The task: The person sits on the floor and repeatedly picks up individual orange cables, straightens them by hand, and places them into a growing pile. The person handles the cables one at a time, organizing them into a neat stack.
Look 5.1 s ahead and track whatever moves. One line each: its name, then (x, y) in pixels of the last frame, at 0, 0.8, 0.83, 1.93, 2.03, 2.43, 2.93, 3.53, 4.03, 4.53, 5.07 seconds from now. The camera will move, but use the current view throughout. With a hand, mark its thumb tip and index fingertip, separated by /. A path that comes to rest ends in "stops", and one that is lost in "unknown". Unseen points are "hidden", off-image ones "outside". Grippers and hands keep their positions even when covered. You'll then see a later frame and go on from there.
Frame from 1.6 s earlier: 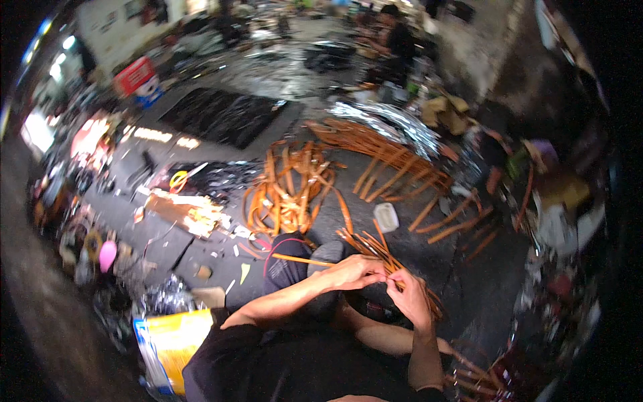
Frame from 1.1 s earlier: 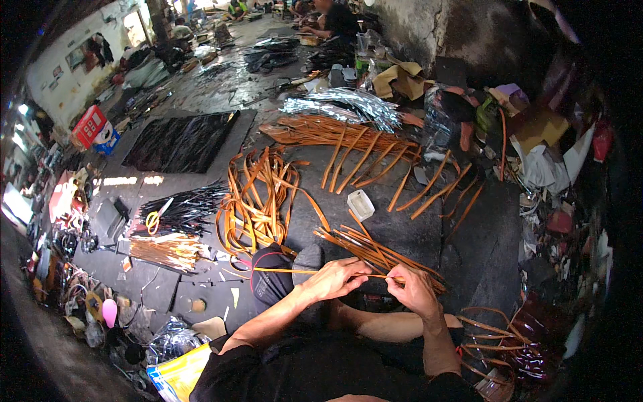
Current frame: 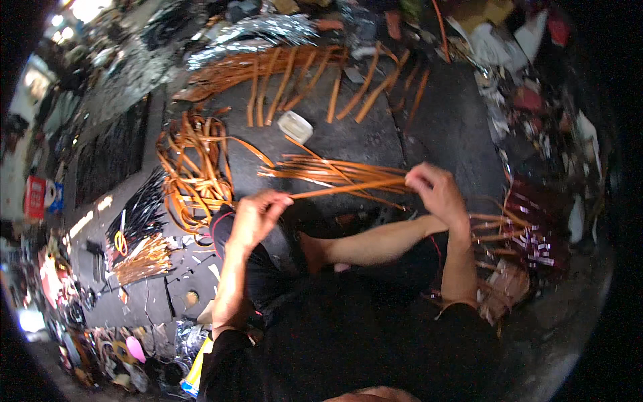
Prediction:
orange cable strip: (418, 97) (421, 96) (418, 93) (362, 163) (355, 156) (340, 156) (316, 154) (306, 166) (296, 174) (296, 176) (347, 163)
left hand: (287, 204)/(287, 199) (291, 185)/(288, 170) (291, 188)/(288, 174) (346, 153)/(345, 145) (336, 151)/(338, 139) (314, 143)/(322, 139) (249, 117)/(263, 109) (169, 118)/(173, 119) (150, 127)/(151, 133) (152, 129)/(149, 135) (213, 136)/(209, 132)
right hand: (411, 180)/(413, 179) (400, 124)/(407, 120) (400, 124)/(408, 121) (356, 169)/(361, 150) (354, 165)/(358, 149) (332, 155)/(340, 144) (327, 162)/(337, 152) (352, 189)/(357, 180) (373, 202)/(376, 194) (388, 207)/(394, 200) (439, 186)/(442, 175)

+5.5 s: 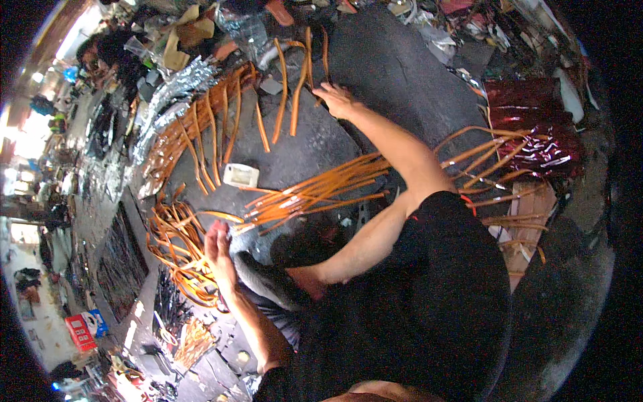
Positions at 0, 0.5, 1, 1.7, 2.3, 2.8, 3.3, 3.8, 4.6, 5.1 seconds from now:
orange cable strip: (325, 62) (344, 80) (289, 212) (245, 242) (259, 245) (262, 237) (270, 233) hidden hidden hidden
orange cable strip: (309, 58) (309, 58) (309, 58) (309, 58) (309, 58) (309, 58) (309, 58) (309, 58) (307, 63) (351, 69)
orange cable strip: (300, 84) (300, 84) (300, 84) (300, 84) (300, 84) (300, 84) (300, 84) (300, 84) (300, 84) (312, 79)
left hand: (221, 231)/(219, 222) (261, 206)/(260, 193) (271, 196)/(275, 185) (191, 246)/(201, 233) (146, 265)/(148, 255) (130, 262)/(134, 256) (131, 261)/(135, 255) (206, 236)/(200, 229) (228, 231)/(228, 224) (271, 203)/(267, 193)
right hand: (329, 99)/(320, 92) (351, 76)/(340, 71) (293, 212)/(287, 189) (271, 237)/(270, 229) (306, 238)/(302, 234) (338, 226)/(337, 221) (365, 219)/(367, 210) (379, 140)/(382, 132) (328, 99)/(314, 98) (356, 114)/(359, 111)

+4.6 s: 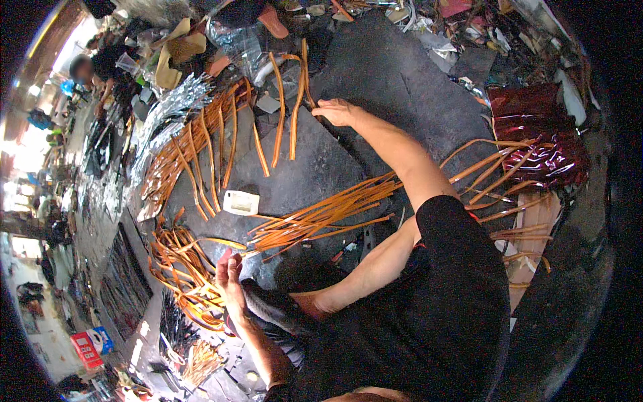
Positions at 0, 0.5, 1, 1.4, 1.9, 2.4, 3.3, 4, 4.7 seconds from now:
orange cable strip: (306, 78) (355, 90) (346, 198) (343, 225) (268, 282) (244, 317) (268, 291) (257, 292) (290, 308)
orange cable strip: (298, 103) (313, 100) (348, 141) (339, 113) (333, 130) stops
left hand: (231, 261)/(230, 252) (274, 233)/(270, 221) (319, 200)/(319, 202) (259, 226)/(264, 225) (229, 266)/(234, 254) (206, 298)/(213, 288) (138, 306)/(141, 299) (153, 302)/(154, 294) (305, 281)/(305, 271)
right hand: (329, 116)/(315, 114) (360, 135)/(363, 133) (354, 178)/(354, 170) (388, 122)/(389, 115) (265, 270)/(258, 255) (235, 300)/(235, 293) (324, 278)/(323, 274) (331, 278)/(330, 276) (323, 281)/(326, 273)

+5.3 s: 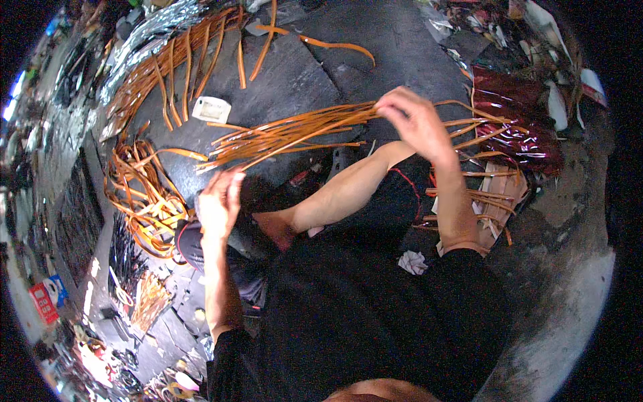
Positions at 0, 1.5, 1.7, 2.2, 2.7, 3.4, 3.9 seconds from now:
orange cable strip: (323, 43) (348, 75) (403, 54) (373, 130) (346, 141) (312, 132) (296, 142)
orange cable strip: (269, 38) (310, 59) (293, 50) (283, 43) stops
left hand: (242, 175)/(242, 169) (295, 66)/(313, 66) (274, 47)/(291, 51) (332, 141)/(331, 146) (301, 134)/(298, 133) (266, 124)/(272, 114) (215, 124)/(225, 116)
right hand: (383, 112)/(383, 108) (368, 75)/(361, 70) (417, 63)/(408, 55) (413, 120)/(402, 110) (358, 148)/(362, 125) (289, 138)/(294, 119) (291, 148)/(297, 137)

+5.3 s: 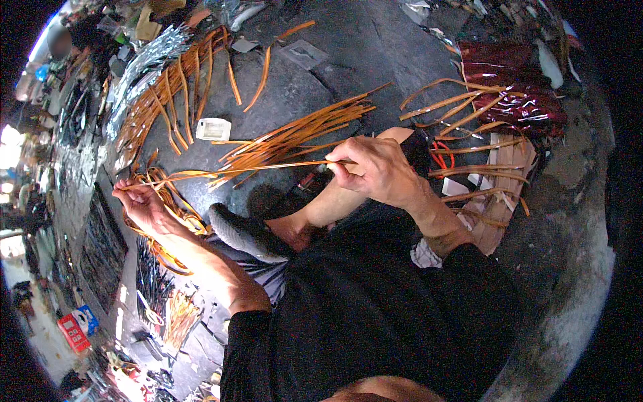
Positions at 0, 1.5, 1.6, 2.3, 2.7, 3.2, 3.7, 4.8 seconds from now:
orange cable strip: (267, 58) (267, 55) (268, 52) (240, 105) (209, 115) (174, 154) (158, 165) (184, 176)
left hand: (115, 195)/(119, 189) (249, 96)/(250, 92) (250, 92)/(252, 88) (229, 108)/(225, 103) (202, 124)/(205, 105) (155, 159)/(164, 137) (121, 169)/(125, 150) (95, 185)/(99, 178)
right hand: (335, 170)/(336, 158) (362, 116)/(360, 102) (358, 112)/(355, 99) (248, 123)/(246, 104) (229, 126)/(227, 113) (196, 156)/(197, 140) (212, 163)/(209, 154) (243, 180)/(232, 171)

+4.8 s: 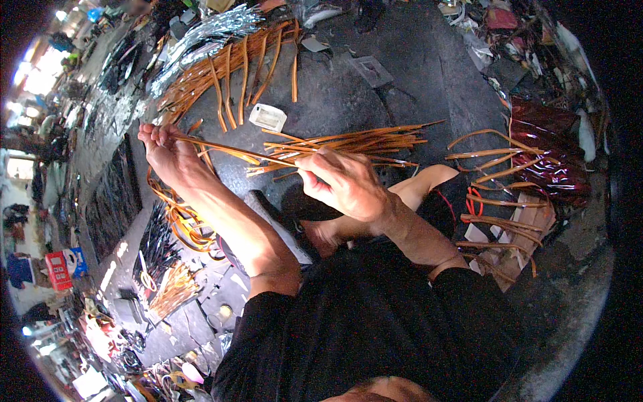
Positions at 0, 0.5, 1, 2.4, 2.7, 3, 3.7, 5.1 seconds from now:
orange cable strip: (266, 158) (266, 165) (270, 172) (352, 162) (354, 168) (355, 166) (353, 165) (334, 184)
left hand: (136, 136)/(144, 130) (137, 144)/(138, 147) (138, 153)/(137, 158) (345, 172)/(348, 163) (347, 174)/(349, 165) (347, 174)/(348, 168) (339, 171)/(337, 165) (261, 198)/(259, 195)
right hand: (305, 177)/(301, 166) (320, 186)/(318, 178) (338, 189)/(337, 182) (363, 178)/(356, 152) (362, 176)/(362, 167) (362, 173)/(367, 166) (370, 170)/(371, 164) (349, 191)/(349, 181)

